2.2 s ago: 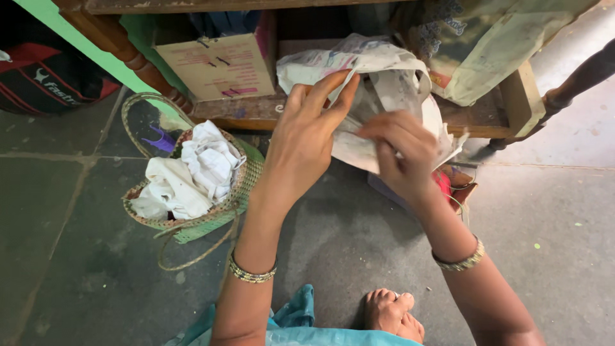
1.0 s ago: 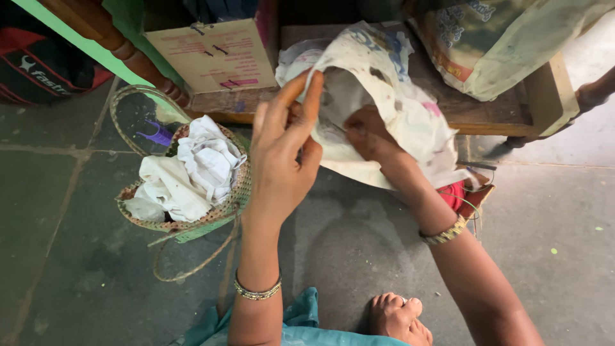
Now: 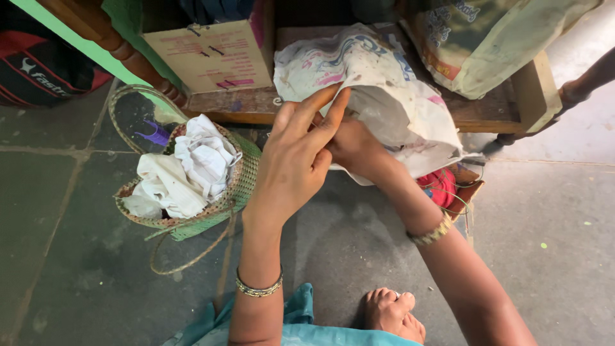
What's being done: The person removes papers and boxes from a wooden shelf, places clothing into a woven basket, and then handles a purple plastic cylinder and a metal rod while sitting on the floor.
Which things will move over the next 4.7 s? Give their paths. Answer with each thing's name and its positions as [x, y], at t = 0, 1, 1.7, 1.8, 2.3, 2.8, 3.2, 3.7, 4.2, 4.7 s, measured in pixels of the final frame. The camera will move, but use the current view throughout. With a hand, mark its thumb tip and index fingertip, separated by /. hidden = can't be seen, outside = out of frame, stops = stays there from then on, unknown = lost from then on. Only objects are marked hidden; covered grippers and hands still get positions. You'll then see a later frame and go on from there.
white printed plastic bag: [370, 96] [382, 103] [384, 98] [383, 97] [374, 98] [373, 97] [373, 99] [378, 102] [380, 109] [388, 103]
metal rod: hidden [449, 111] [466, 120] [477, 116] [470, 120] [463, 125] [445, 117] [422, 108] [399, 99] hidden
left hand: [321, 148]/[348, 91] [339, 142]/[372, 84] [328, 133]/[351, 66] [326, 131]/[348, 63] [324, 130]/[339, 69] [321, 136]/[349, 78] [299, 122]/[325, 69] [281, 124]/[307, 65] [293, 141]/[320, 81] [297, 151]/[324, 90]
right hand: [315, 139]/[311, 128] [484, 129]/[482, 123] [538, 145]/[532, 134] [548, 144]/[535, 140] [463, 133]/[466, 125] [454, 117]/[458, 100] [439, 108]/[443, 89] [460, 112]/[462, 107] [423, 126]/[419, 123] [364, 104]/[354, 92]

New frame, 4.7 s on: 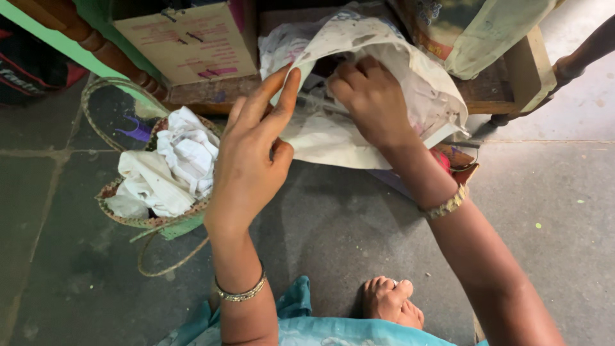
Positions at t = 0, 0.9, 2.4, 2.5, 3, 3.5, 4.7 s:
white printed plastic bag: [365, 88] [364, 81] [352, 80] [348, 78] [333, 93] [332, 81] [368, 38]
left hand: [275, 140]/[297, 75] [303, 127]/[316, 60] [315, 138]/[332, 76] [313, 138]/[333, 76] [321, 140]/[342, 92] [329, 151]/[358, 112] [408, 102]/[380, 40]
right hand: [347, 91]/[336, 79] [377, 131]/[392, 89] [351, 88]/[347, 67] [361, 100]/[359, 72] [361, 170]/[418, 79] [366, 127]/[418, 96] [408, 113]/[395, 82]

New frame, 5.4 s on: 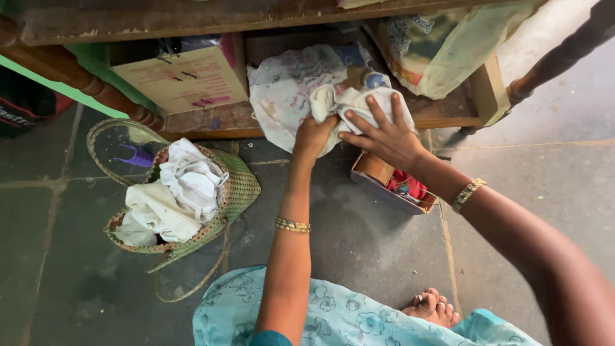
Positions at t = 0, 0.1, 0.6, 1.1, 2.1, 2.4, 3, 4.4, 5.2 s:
white printed plastic bag: [322, 96] [323, 97] [313, 95] [297, 95] [296, 53] [300, 42] [306, 29] [308, 23] [308, 23]
small purple cardboard box: [396, 183] [396, 183] [396, 183] [396, 183] [396, 183] [396, 183] [396, 183] [399, 151] [377, 130]
red cloth: [407, 184] [407, 184] [407, 184] [407, 184] [407, 184] [407, 184] [407, 184] [407, 184] [386, 138]
left hand: [334, 116]/[332, 126] [332, 113]/[330, 120] [331, 125]/[328, 122] [325, 120]/[281, 97] [298, 134]/[275, 104] [313, 132]/[292, 104] [306, 142]/[290, 120] [369, 152]/[347, 131] [348, 138]/[315, 133]
right hand: [367, 141]/[340, 132] [366, 133]/[335, 128] [361, 132]/[354, 111] [333, 126]/[342, 115] [297, 102]/[306, 61] [306, 97]/[310, 53] [285, 62]/[292, 26] [430, 125]/[438, 114] [421, 139]/[412, 131]

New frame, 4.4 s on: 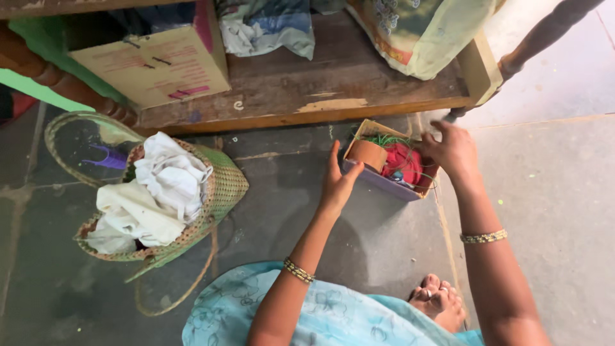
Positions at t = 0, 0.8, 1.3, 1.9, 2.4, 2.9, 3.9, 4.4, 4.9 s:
small purple cardboard box: [392, 161] [367, 140] [355, 107] [332, 110] [327, 91] [317, 76] [324, 69] [326, 70] [323, 75]
red cloth: [402, 162] [376, 148] [361, 123] [336, 127] [331, 111] [312, 93] [327, 91] [335, 93] [324, 98]
left hand: [360, 163]/[337, 140] [338, 148]/[304, 143] [354, 154]/[331, 132] [330, 159]/[317, 137] [327, 145]/[307, 123] [319, 135]/[298, 113] [317, 128]/[295, 100] stops
right hand: [425, 132]/[432, 121] [414, 147]/[406, 139] [395, 138]/[392, 123] [374, 138]/[372, 126] [368, 136]/[386, 102] [325, 125]/[328, 87] [345, 103]/[350, 84] [352, 90]/[358, 79] [344, 97]/[348, 83]

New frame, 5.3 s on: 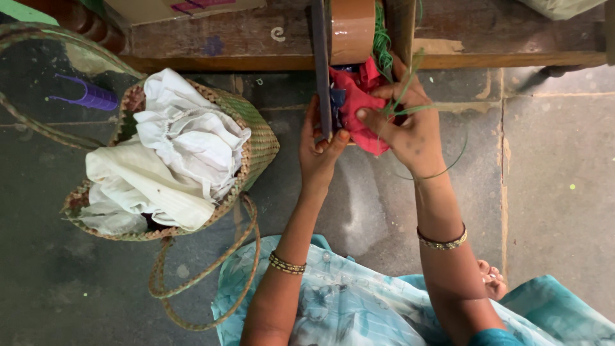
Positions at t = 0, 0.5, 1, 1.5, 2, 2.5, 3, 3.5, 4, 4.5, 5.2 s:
white printed plastic bag: outside outside outside outside outside outside outside outside outside outside [374, 29]
small purple cardboard box: [365, 65] [363, 67] [369, 70] [366, 67] [376, 19] outside outside hidden hidden hidden hidden
red cloth: [363, 106] [350, 98] [368, 99] [366, 100] [376, 19] outside outside hidden hidden hidden hidden
left hand: [347, 132]/[317, 97] [347, 137]/[317, 101] [343, 138]/[320, 105] [344, 142]/[319, 109] [319, 133]/[319, 107] [325, 141]/[318, 111] [328, 139]/[319, 110] [329, 147]/[323, 120] [330, 143]/[321, 118] [325, 149]/[317, 123] [311, 148]/[295, 116]
right hand: [361, 116]/[373, 97] [346, 109]/[363, 91] [363, 161]/[369, 144] [357, 146]/[359, 126] [378, 67]/[373, 48] outside [330, 1]/outside unknown

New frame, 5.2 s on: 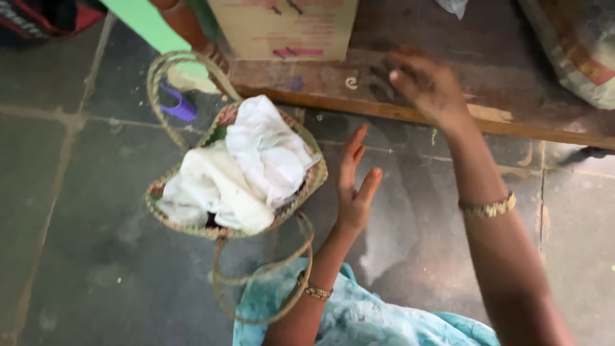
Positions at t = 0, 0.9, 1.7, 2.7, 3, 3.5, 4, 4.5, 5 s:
woven basket with white clothes: [238, 171] [238, 171] [277, 179] [372, 168] [381, 171] [382, 172] [378, 169] [379, 163] [384, 163]
left hand: [378, 170]/[363, 131] [375, 176]/[349, 139] [332, 167]/[312, 143] [388, 197]/[365, 166] [386, 190]/[357, 195] [385, 185]/[359, 199] [382, 180]/[359, 204] [389, 240]/[363, 211] [425, 291]/[444, 242]
right hand: [391, 81]/[392, 58] [340, 173]/[348, 137] [350, 167]/[350, 142] [434, 177]/[440, 151] [388, 197]/[421, 138] [383, 187]/[409, 139] [363, 180]/[366, 137] [343, 177]/[364, 124] [420, 183]/[414, 136]

